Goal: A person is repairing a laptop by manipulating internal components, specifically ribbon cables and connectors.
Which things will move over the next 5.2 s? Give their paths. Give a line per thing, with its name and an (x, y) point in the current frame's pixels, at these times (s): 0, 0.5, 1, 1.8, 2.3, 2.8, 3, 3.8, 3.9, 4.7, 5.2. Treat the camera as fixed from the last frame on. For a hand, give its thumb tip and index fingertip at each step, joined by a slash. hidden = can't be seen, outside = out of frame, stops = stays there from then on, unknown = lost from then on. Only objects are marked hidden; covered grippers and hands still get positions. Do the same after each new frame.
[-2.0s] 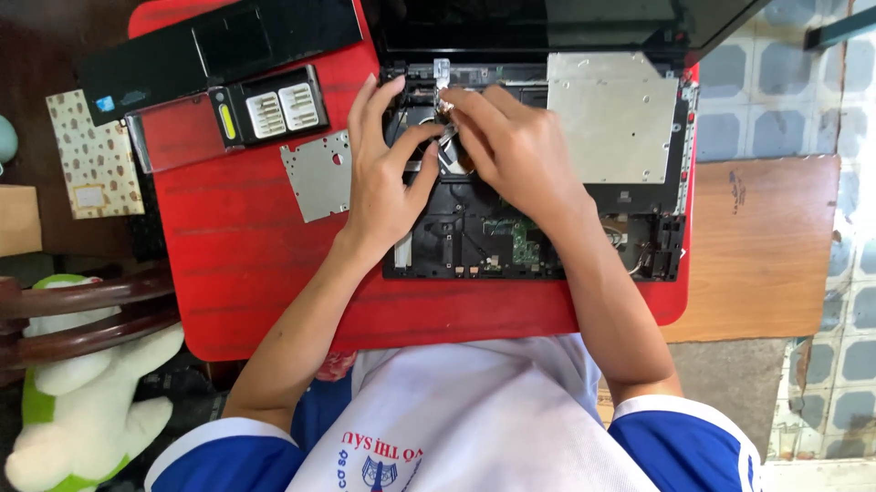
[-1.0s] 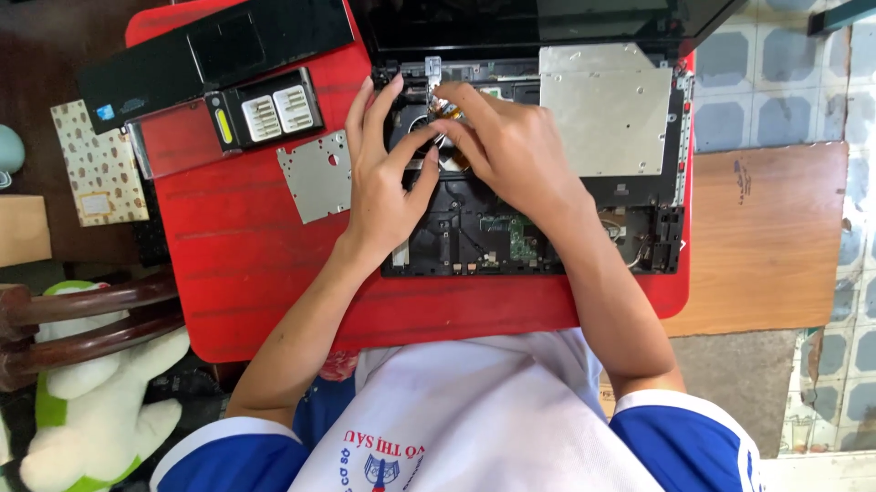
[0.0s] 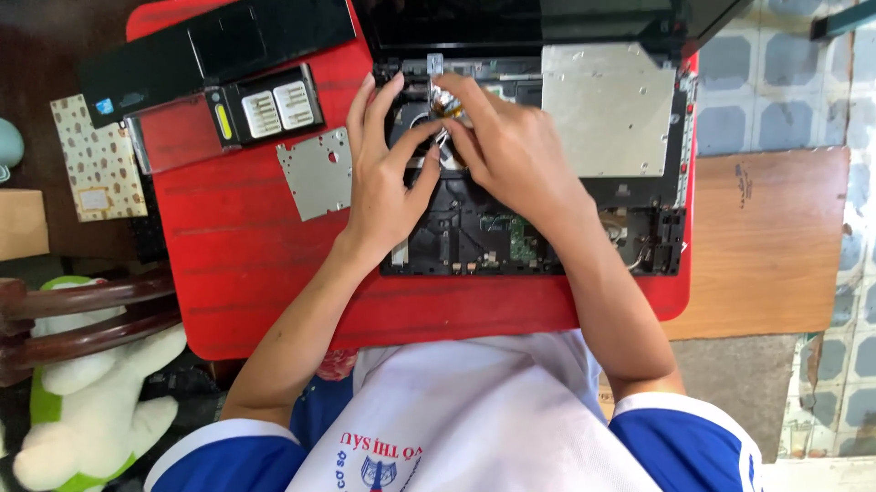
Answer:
left hand: (433, 139)/(442, 121) (434, 139)/(441, 123) (423, 136)/(433, 128) (426, 137)/(433, 115) (427, 137)/(429, 135) (428, 138)/(421, 128) (427, 138)/(420, 130) (424, 135)/(424, 130) (422, 133)/(422, 128) (394, 123)/(407, 118) (422, 138)/(429, 125)
right hand: (452, 114)/(442, 82) (458, 118)/(438, 84) (459, 105)/(449, 76) (441, 112)/(443, 100) (456, 114)/(436, 84) (457, 111)/(439, 90) (453, 114)/(434, 93) (440, 123)/(436, 110) (445, 124)/(433, 102) (447, 128)/(429, 104) (445, 124)/(422, 94)

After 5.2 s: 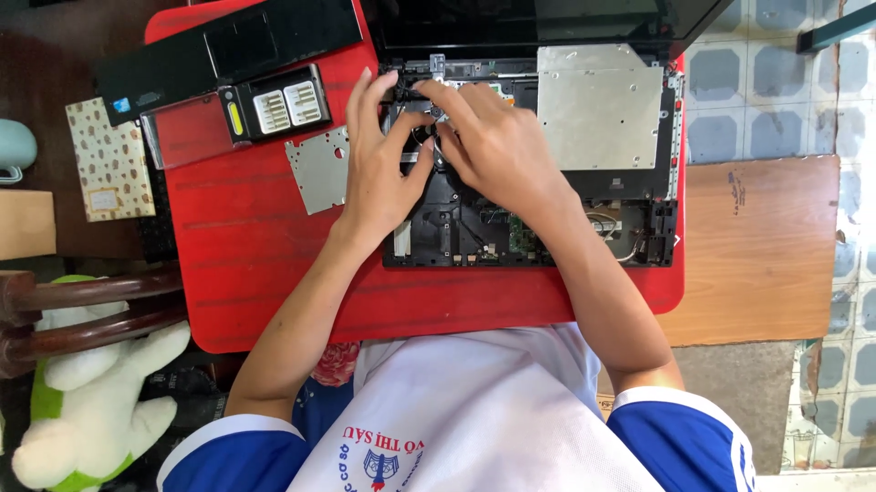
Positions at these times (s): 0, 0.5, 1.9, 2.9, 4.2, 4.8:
silver optical drive mechanism with orange ribbon cable: (441, 131) (459, 99) (446, 116) (450, 124) stops
left hand: (424, 135)/(430, 123) (423, 135)/(427, 120) (423, 135)/(429, 123) (445, 146)/(416, 112) (432, 140)/(429, 123) (432, 139)/(429, 123)
right hand: (446, 120)/(424, 90) (441, 124)/(434, 119) (440, 120)/(440, 107) (454, 111)/(447, 88) (440, 128)/(429, 107) (439, 125)/(435, 110)

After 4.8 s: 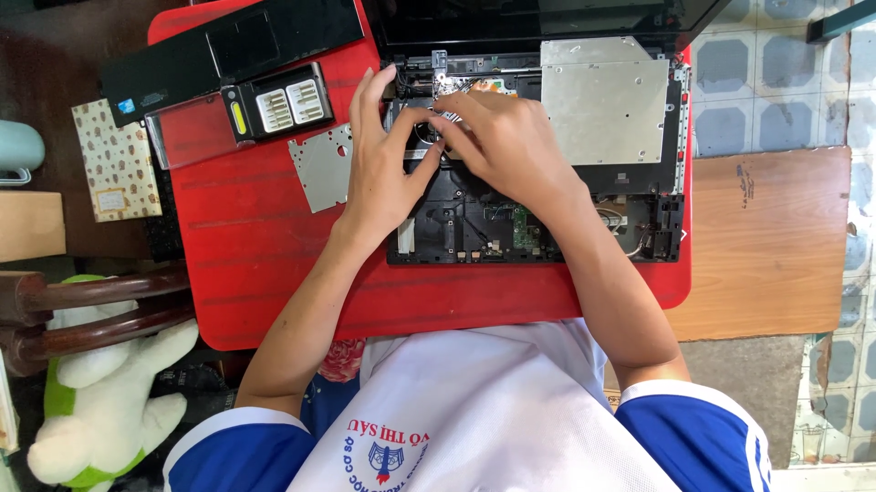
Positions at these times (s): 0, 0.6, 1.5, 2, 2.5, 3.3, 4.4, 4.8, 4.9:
small white screwdriver: hidden (504, 71) (486, 88) (491, 85) (484, 95) (476, 89) (467, 90) stops
left hand: (435, 134)/(432, 118) (456, 139)/(438, 80) (461, 141)/(441, 85) (461, 141)/(439, 84) (458, 143)/(442, 88) stops
right hand: (442, 119)/(438, 105) (489, 57)/(491, 35) (469, 80)/(471, 57) (472, 80)/(473, 63) (463, 89)/(466, 88) (461, 87)/(459, 85) (461, 87)/(460, 78) stops

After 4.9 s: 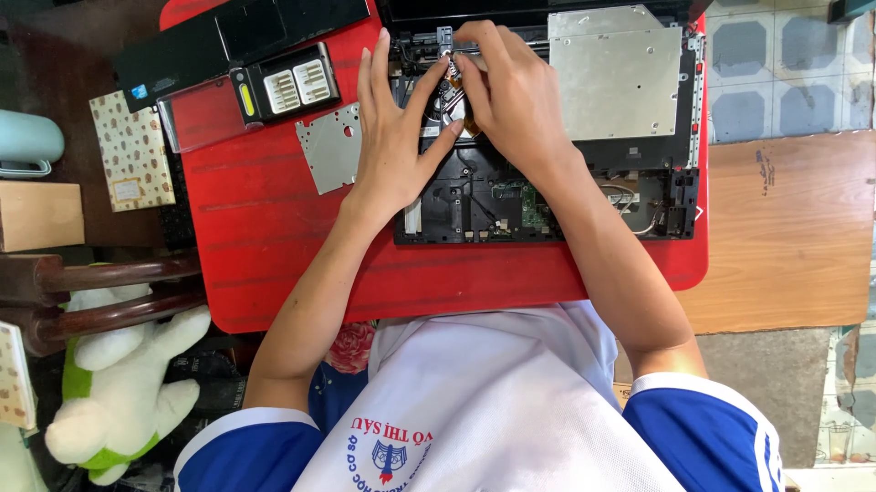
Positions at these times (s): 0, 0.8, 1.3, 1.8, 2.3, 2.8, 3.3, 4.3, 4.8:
right hand: (464, 54)/(464, 42) (462, 52)/(463, 40) (465, 49)/(465, 41) (465, 51)/(465, 40) (462, 52)/(465, 41) (460, 55)/(462, 46) (459, 55)/(462, 52) (457, 61)/(461, 64) (458, 62)/(464, 65)

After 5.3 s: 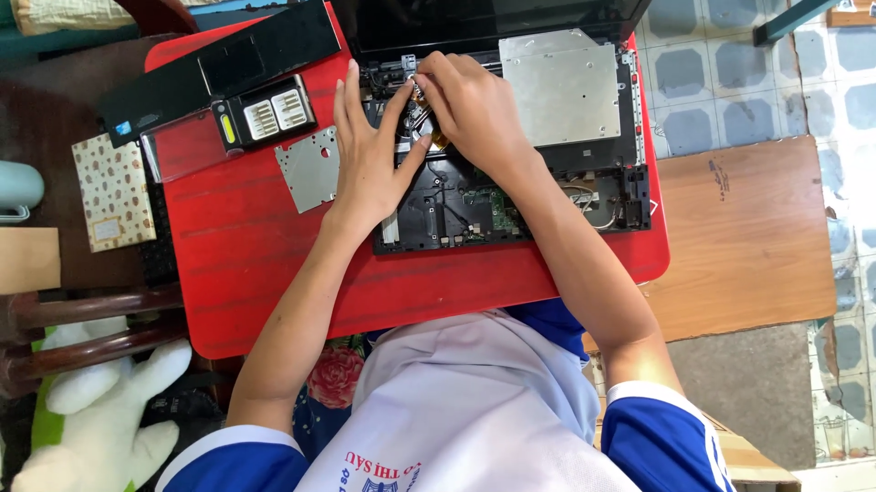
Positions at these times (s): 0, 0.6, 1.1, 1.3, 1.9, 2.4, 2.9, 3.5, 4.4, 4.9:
silver optical drive mechanism with orange ribbon cable: (423, 119) (421, 100) (427, 87) (427, 87) (418, 77) (409, 94) (415, 106) (428, 116) (430, 105) (432, 109)
left hand: (423, 133)/(409, 85) (423, 130)/(410, 77) (389, 99)/(376, 55) (362, 84)/(358, 52) (395, 116)/(405, 100) (400, 102)/(407, 91) (407, 111)/(407, 90) (409, 118)/(408, 96) (405, 101)/(406, 88) (431, 121)/(420, 75)
right hand: (421, 77)/(427, 78) (424, 76)/(425, 74) (423, 69)/(419, 60) (430, 62)/(425, 50) (423, 70)/(418, 54) (420, 77)/(417, 58) (417, 75)/(413, 59) (432, 74)/(427, 62) (438, 67)/(432, 43) (445, 69)/(436, 61)

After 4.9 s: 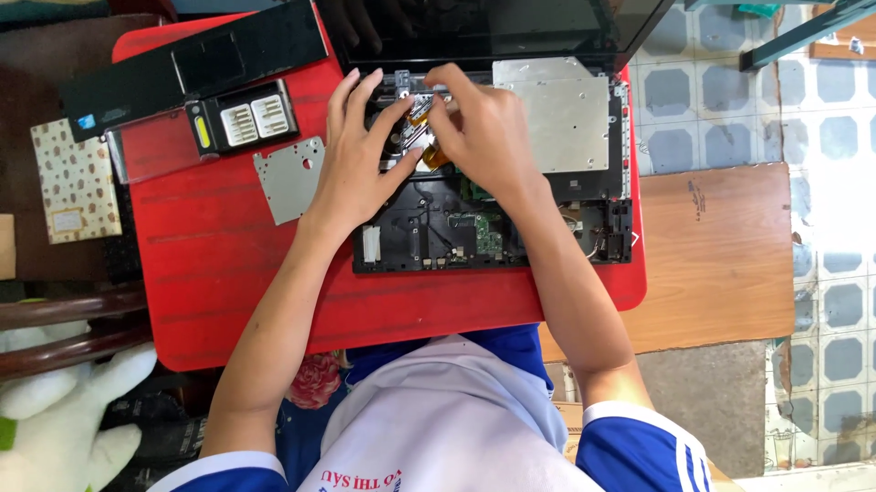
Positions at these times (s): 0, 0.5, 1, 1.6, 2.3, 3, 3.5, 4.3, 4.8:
small white screwdriver: (446, 98) (471, 88) (459, 97) (445, 100) (449, 102) (476, 93) (470, 94) (463, 101) (454, 98)
right hand: (437, 96)/(428, 86) (455, 83)/(445, 59) (447, 94)/(438, 75) (444, 106)/(427, 75) (438, 96)/(431, 69) (454, 78)/(451, 52) (446, 85)/(448, 59) (449, 103)/(440, 64) (449, 101)/(439, 73)

